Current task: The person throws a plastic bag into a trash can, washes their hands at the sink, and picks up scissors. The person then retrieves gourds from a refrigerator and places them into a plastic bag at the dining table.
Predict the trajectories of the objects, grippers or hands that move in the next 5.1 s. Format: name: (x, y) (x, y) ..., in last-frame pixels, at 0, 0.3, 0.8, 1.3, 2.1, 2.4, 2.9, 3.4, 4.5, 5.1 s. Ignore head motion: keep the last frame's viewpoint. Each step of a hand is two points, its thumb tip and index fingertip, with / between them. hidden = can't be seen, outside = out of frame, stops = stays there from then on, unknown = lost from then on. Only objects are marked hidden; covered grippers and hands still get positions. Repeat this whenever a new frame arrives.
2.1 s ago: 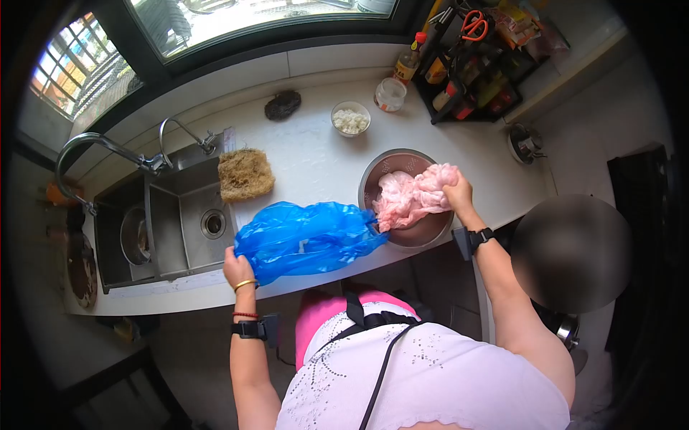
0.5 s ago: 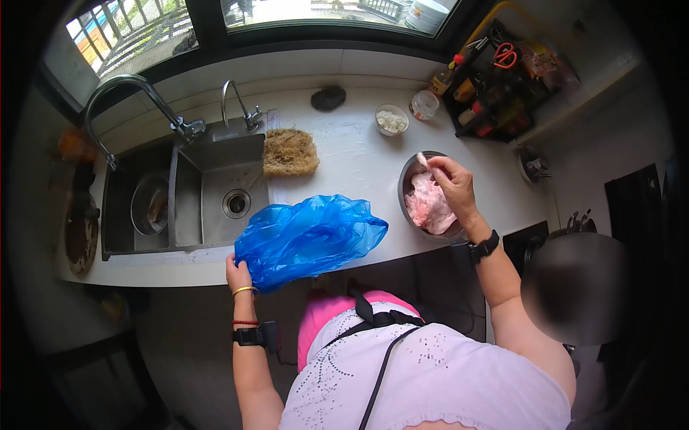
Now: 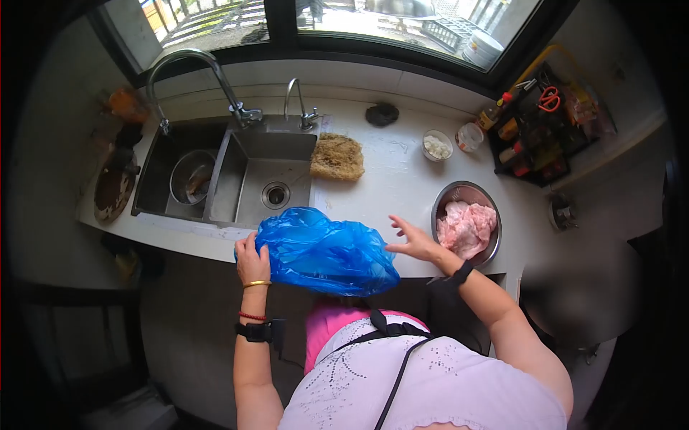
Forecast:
blue plastic bag: (323, 254) (294, 254) (245, 303) (184, 338) (132, 363) (106, 337) (96, 316) (94, 304) (107, 276) (131, 257)
left hand: (263, 245)/(252, 233) (232, 274)/(220, 266) (199, 339)/(194, 337) (194, 359)/(181, 349) (112, 382)/(112, 378) (100, 358)/(100, 359) (94, 321)/(95, 316) (79, 313)/(80, 312) (95, 302)/(98, 300) (137, 344)/(137, 343)
right hand: (388, 247)/(392, 220) (349, 221)/(342, 211) (266, 260)/(257, 253) (172, 349)/(175, 338) (125, 336)/(128, 338) (93, 309)/(95, 311) (90, 318)/(81, 313) (95, 289)/(98, 288) (100, 263)/(99, 263) (128, 261)/(127, 261)

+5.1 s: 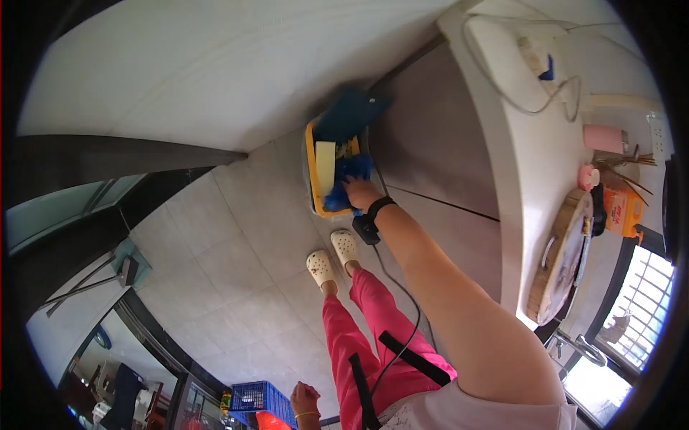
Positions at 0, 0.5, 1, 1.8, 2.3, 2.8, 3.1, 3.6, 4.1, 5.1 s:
left hand: (297, 383)/(306, 388) (311, 295)/(301, 289) (298, 325)/(296, 322) outside/(113, 422) outside (548, 396)/(547, 395) (570, 369)/(566, 364) (572, 331)/(565, 329) (570, 312)/(569, 317) (573, 317)/(567, 320)
right hand: (349, 192)/(342, 180) (342, 190)/(333, 182) (323, 229)/(314, 212) (365, 303)/(363, 297) (533, 391)/(531, 388) (519, 409)/(528, 404) (539, 384)/(550, 380) (554, 355)/(558, 351) (556, 353)/(555, 350) (574, 326)/(575, 326)

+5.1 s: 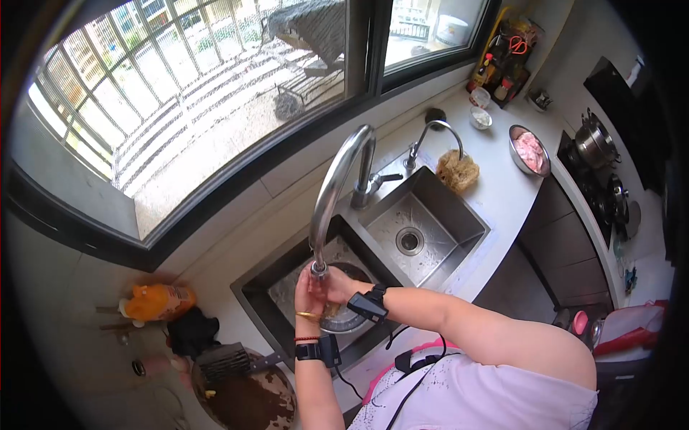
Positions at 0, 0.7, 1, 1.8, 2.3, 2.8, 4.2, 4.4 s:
left hand: (302, 272)/(315, 265) (341, 285)/(340, 283) (331, 276)/(325, 275) (297, 275)/(321, 260) (296, 280)/(307, 273) (341, 291)/(339, 279) (346, 328)/(341, 319) (337, 332)/(334, 331)
right hand: (312, 267)/(309, 272) (312, 290)/(310, 291) (313, 272)/(304, 284) (323, 284)/(320, 286) (327, 264)/(326, 265) (320, 286)/(324, 283) (357, 255)/(354, 254) (369, 251)/(366, 252)

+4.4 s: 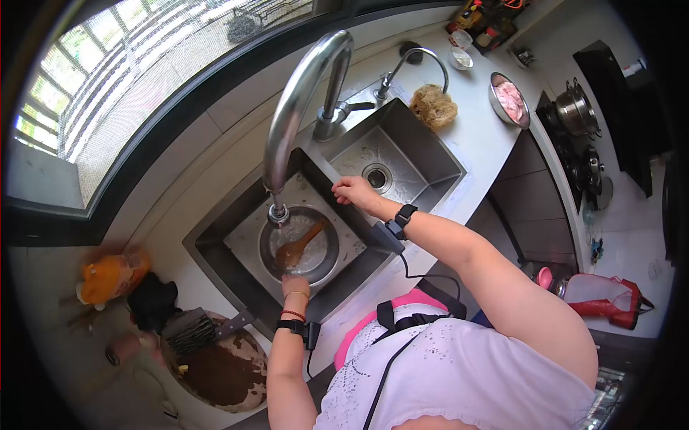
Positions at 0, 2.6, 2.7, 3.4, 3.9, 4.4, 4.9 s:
green plastic water scoop: hidden (604, 214) (604, 214) (600, 211) (598, 210) (587, 214) (587, 214)
steel pot with wooden spoon: (298, 244) hidden hidden hidden hidden (279, 259) (279, 259)
left hand: (303, 283)/(300, 281) (543, 147)/(539, 143) (548, 147)/(545, 143) unknown
right hand: (336, 190)/(332, 191) (577, 234)/(573, 235) (578, 235)/(574, 236) unknown

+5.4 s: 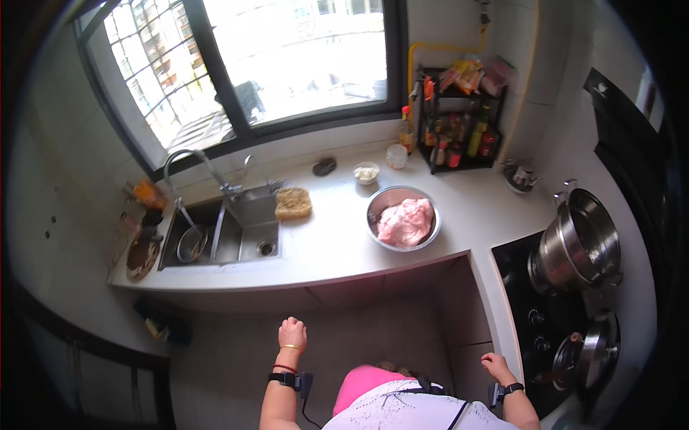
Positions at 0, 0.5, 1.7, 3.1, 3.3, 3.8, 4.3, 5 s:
orange-handled scissors: (428, 90) (428, 90) (428, 90) (236, 282) (203, 308) (161, 347) (161, 382) outside
chrome faucet lever: (236, 191) (236, 191) (236, 191) (236, 191) (236, 191) (253, 180) hidden hidden
left hand: (306, 325)/(304, 325) (296, 340)/(295, 342) (265, 315)/(262, 310) (205, 278)/(228, 273) (199, 310)/(202, 305) (170, 356)/(173, 353) (170, 391)/(173, 388) outside
right hand: (483, 362)/(482, 361) (482, 358)/(482, 357) (442, 211)/(439, 212) (227, 266)/(222, 266) (201, 291)/(189, 292) (255, 183)/(262, 179) (198, 246)/(203, 244) (137, 394)/(141, 394)

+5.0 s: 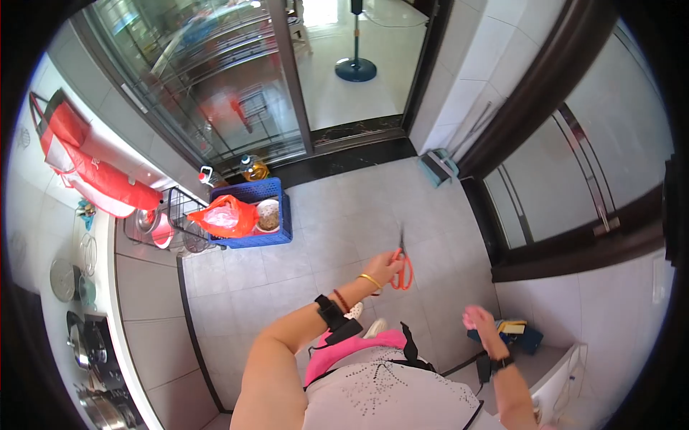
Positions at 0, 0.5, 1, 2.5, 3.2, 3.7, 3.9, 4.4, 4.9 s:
orange-handled scissors: (402, 263) (387, 199) (301, 171) (221, 195) (221, 182) (215, 182) (214, 197) (207, 173) (215, 190)
red-orange plastic bag: (226, 217) (226, 217) (226, 217) (214, 214) (208, 205) (193, 198) (182, 186) stops
clear plastic bag: hidden hidden hidden (244, 223) (229, 227) (207, 224) (211, 219) (202, 219) (206, 214)
clear plastic bag: hidden hidden hidden hidden hidden hidden (214, 199) (235, 191) (202, 194)
left hand: (401, 261)/(399, 263) (399, 240)/(391, 223) (241, 217)/(230, 205) (242, 220)/(245, 227) (225, 231)/(225, 231) (199, 228)/(203, 226) (203, 217)/(205, 215) (193, 221)/(197, 219) (203, 220)/(205, 220)
right hand: (471, 314)/(466, 314) (388, 216)/(378, 222) (348, 192)/(350, 196) (242, 207)/(244, 206) (242, 193)/(244, 192) (234, 196)/(236, 191) (222, 202)/(221, 197) (251, 175)/(252, 176) (214, 191)/(216, 189)

